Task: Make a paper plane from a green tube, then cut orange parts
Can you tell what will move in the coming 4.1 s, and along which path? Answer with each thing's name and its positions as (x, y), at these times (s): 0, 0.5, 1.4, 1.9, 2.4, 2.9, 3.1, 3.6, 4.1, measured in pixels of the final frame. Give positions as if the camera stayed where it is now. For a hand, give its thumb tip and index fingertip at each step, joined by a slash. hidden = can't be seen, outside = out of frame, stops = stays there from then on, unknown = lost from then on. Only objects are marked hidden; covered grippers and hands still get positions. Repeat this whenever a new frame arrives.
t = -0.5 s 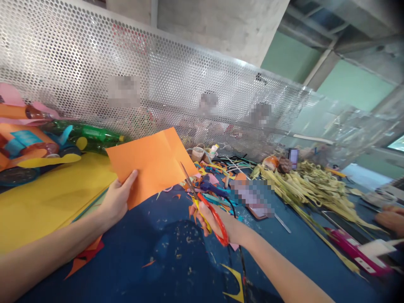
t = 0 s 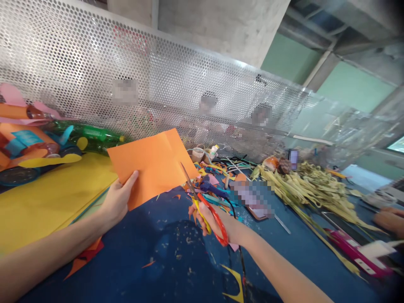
orange paper sheet: (152, 167) (152, 166) (152, 166) (152, 165) (157, 169) (160, 170) stops
left hand: (140, 173)/(139, 166) (140, 173)/(140, 165) (140, 173)/(140, 165) (139, 172)/(140, 167) (143, 174)/(144, 169) (144, 176)/(147, 171) (144, 176)/(147, 171) (147, 177)/(149, 174) (147, 178)/(150, 173)
right hand: (197, 206)/(195, 219) (198, 206)/(194, 218) (196, 208)/(202, 220) (194, 203)/(202, 219) (200, 197)/(198, 222) (203, 197)/(190, 215) (201, 199)/(190, 214) (201, 198)/(191, 211) (197, 201)/(198, 217)

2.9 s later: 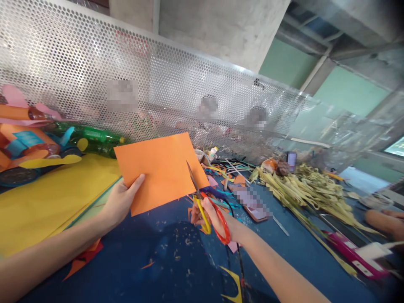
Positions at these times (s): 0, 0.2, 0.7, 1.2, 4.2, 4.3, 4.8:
orange paper sheet: (160, 172) (160, 172) (162, 173) (162, 173) (166, 187) stops
left hand: (144, 177)/(147, 172) (144, 177)/(147, 172) (147, 178)/(149, 176) (147, 179)/(150, 174) (153, 186)/(157, 183) stops

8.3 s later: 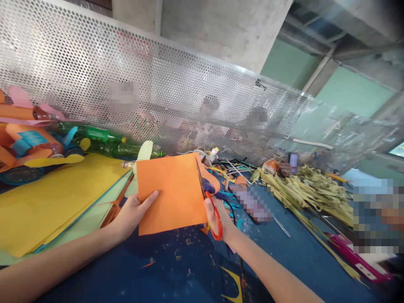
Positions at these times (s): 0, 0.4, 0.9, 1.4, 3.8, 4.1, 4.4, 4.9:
orange paper sheet: (171, 194) (171, 194) (171, 193) (173, 198) (174, 220) stops
red and yellow scissors: (208, 200) (208, 199) (207, 199) (210, 199) (203, 215) stops
left hand: (159, 192)/(161, 190) (159, 193)/(162, 190) (159, 192)/(162, 189) (162, 196)/(164, 195) (177, 174)/(177, 170) (179, 177)/(177, 167) (180, 178)/(177, 163) (180, 178)/(181, 162)
right hand: (202, 198)/(203, 211) (202, 198)/(206, 211) (202, 199)/(207, 210) (204, 196)/(212, 211) (201, 230)/(185, 202) unknown

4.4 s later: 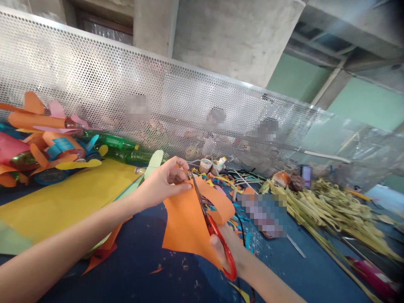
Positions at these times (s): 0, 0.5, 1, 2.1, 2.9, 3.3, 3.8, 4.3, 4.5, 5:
orange paper sheet: (188, 224) (188, 225) (185, 229) (169, 209) (130, 255) (121, 260) (98, 213) (92, 198) stops
red and yellow scissors: (212, 226) (211, 226) (207, 228) (217, 211) (209, 213) (203, 227) (197, 230) (195, 229) (204, 216) (205, 227)
orange paper strip: (218, 196) (216, 196) (212, 200) (192, 178) (177, 203) (181, 229) (186, 237) stops
left hand: (191, 185)/(188, 171) (191, 186)/(192, 171) (186, 198)/(199, 182) (172, 177)/(176, 174) (170, 200)/(173, 202) (169, 205)/(172, 207) (132, 171)/(131, 170) unknown
right hand: (207, 237)/(190, 215) (205, 233)/(192, 209) (201, 236)/(191, 212) (201, 216)/(208, 221) (196, 220)/(200, 205) (187, 240)/(200, 231) (194, 236)/(193, 228) (195, 229)/(194, 226) (204, 218)/(208, 220) (203, 228)/(212, 227)

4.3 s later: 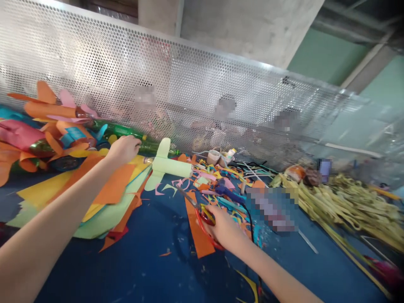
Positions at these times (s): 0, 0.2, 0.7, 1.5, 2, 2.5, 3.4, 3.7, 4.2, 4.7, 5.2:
red and yellow scissors: (203, 219) (212, 207) (214, 217) (213, 220) (213, 220) (213, 220) (213, 220) (206, 204) (215, 199) stops
orange paper strip: (198, 226) (198, 226) (198, 226) (198, 226) (198, 226) (198, 226) (198, 226) (198, 226) (198, 251) (198, 265) (198, 265)
pink pen: (206, 175) (206, 175) (206, 175) (206, 175) (223, 191) (212, 214) (229, 204) (213, 228) (214, 210) (205, 219) (204, 220)
right hand: (203, 219)/(202, 215) (212, 209)/(216, 210) (211, 218)/(220, 218) (213, 195)/(210, 193) (226, 184)/(230, 188) (200, 209)/(206, 213) (216, 202)/(217, 204) (205, 237)/(208, 225) (205, 203)/(202, 207) (196, 211)/(205, 220) (196, 214)/(204, 223)

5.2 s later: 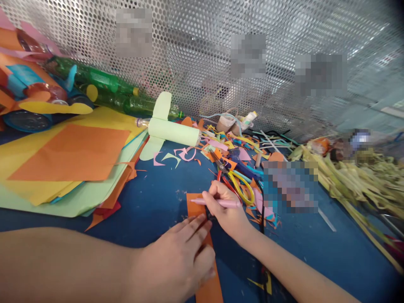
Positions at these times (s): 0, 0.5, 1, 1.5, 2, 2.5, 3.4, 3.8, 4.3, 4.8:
pink pen: (216, 202) (220, 202) (226, 204) (230, 196) (218, 206) (216, 207) (227, 204) (228, 205) (225, 198) (217, 206)
right hand: (204, 193)/(214, 204) (210, 191)/(222, 204) (216, 191)/(228, 204) (225, 183)/(223, 193) (201, 198)/(212, 203) (200, 199)/(211, 207) (214, 193)/(226, 205) (217, 196)/(229, 206) (213, 188)/(219, 192) (207, 198)/(214, 205)

